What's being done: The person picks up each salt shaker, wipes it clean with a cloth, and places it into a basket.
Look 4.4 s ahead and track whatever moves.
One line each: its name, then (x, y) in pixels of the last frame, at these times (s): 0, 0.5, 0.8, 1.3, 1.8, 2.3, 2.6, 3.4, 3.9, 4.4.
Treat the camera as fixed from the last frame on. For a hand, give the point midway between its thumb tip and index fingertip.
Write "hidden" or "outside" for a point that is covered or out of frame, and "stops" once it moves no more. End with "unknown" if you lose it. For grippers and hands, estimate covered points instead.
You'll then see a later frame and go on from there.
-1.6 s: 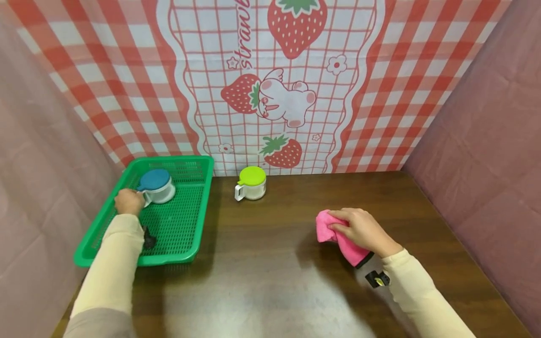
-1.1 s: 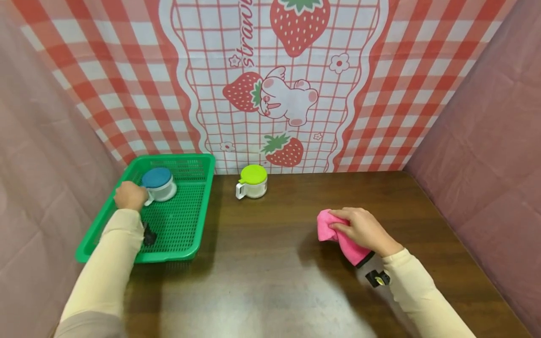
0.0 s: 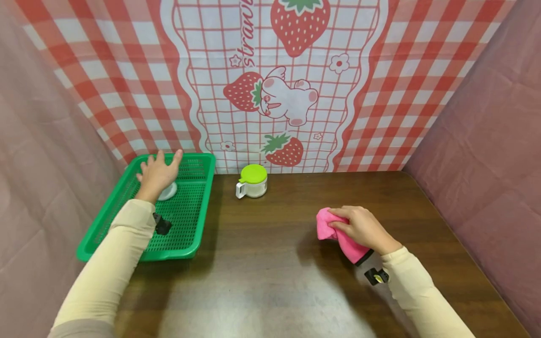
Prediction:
left hand: (177, 149) (203, 152) (213, 155) (228, 158) (238, 166) (241, 170) (242, 175) (240, 183) (242, 182) (247, 182)

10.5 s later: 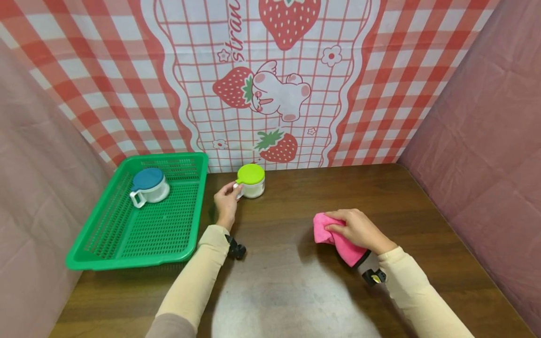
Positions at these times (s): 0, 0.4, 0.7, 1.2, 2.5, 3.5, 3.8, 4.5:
salt shaker with lime-green lid: (251, 180) (251, 180) (251, 180) (251, 181) (260, 180) (271, 184) (273, 185) (280, 186)
pink cloth: (337, 239) (337, 240) (337, 239) (338, 240) (339, 239) (335, 229) (330, 225) (319, 218)
left hand: (245, 183) (245, 183) (245, 184) (245, 183) (251, 181) (258, 183) (260, 184) (268, 186)
right hand: (329, 221) (329, 221) (328, 220) (329, 221) (331, 220) (328, 211) (324, 205) (315, 198)

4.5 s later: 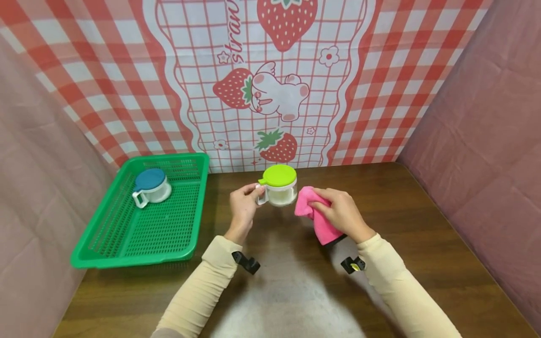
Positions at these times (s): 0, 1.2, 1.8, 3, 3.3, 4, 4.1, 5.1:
salt shaker with lime-green lid: (280, 185) (285, 181) (284, 180) (280, 181) (283, 180) (281, 176) stops
pink cloth: (319, 216) (298, 212) (288, 216) (290, 219) (289, 217) (288, 218) stops
right hand: (315, 196) (302, 193) (293, 197) (299, 196) (299, 193) (298, 196) stops

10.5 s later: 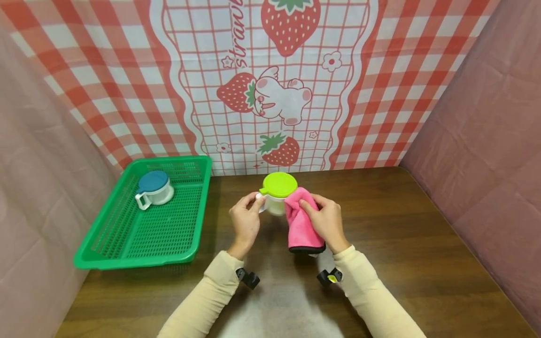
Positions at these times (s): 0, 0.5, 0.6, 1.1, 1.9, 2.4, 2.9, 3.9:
salt shaker with lime-green lid: (279, 192) (278, 194) (278, 194) (279, 197) (282, 203) (280, 200) (276, 197) (273, 192)
pink cloth: (302, 221) (305, 222) (305, 222) (309, 221) (310, 225) (309, 222) (306, 218) (293, 227)
right hand: (307, 197) (307, 199) (307, 198) (309, 198) (311, 204) (310, 201) (306, 196) (296, 203)

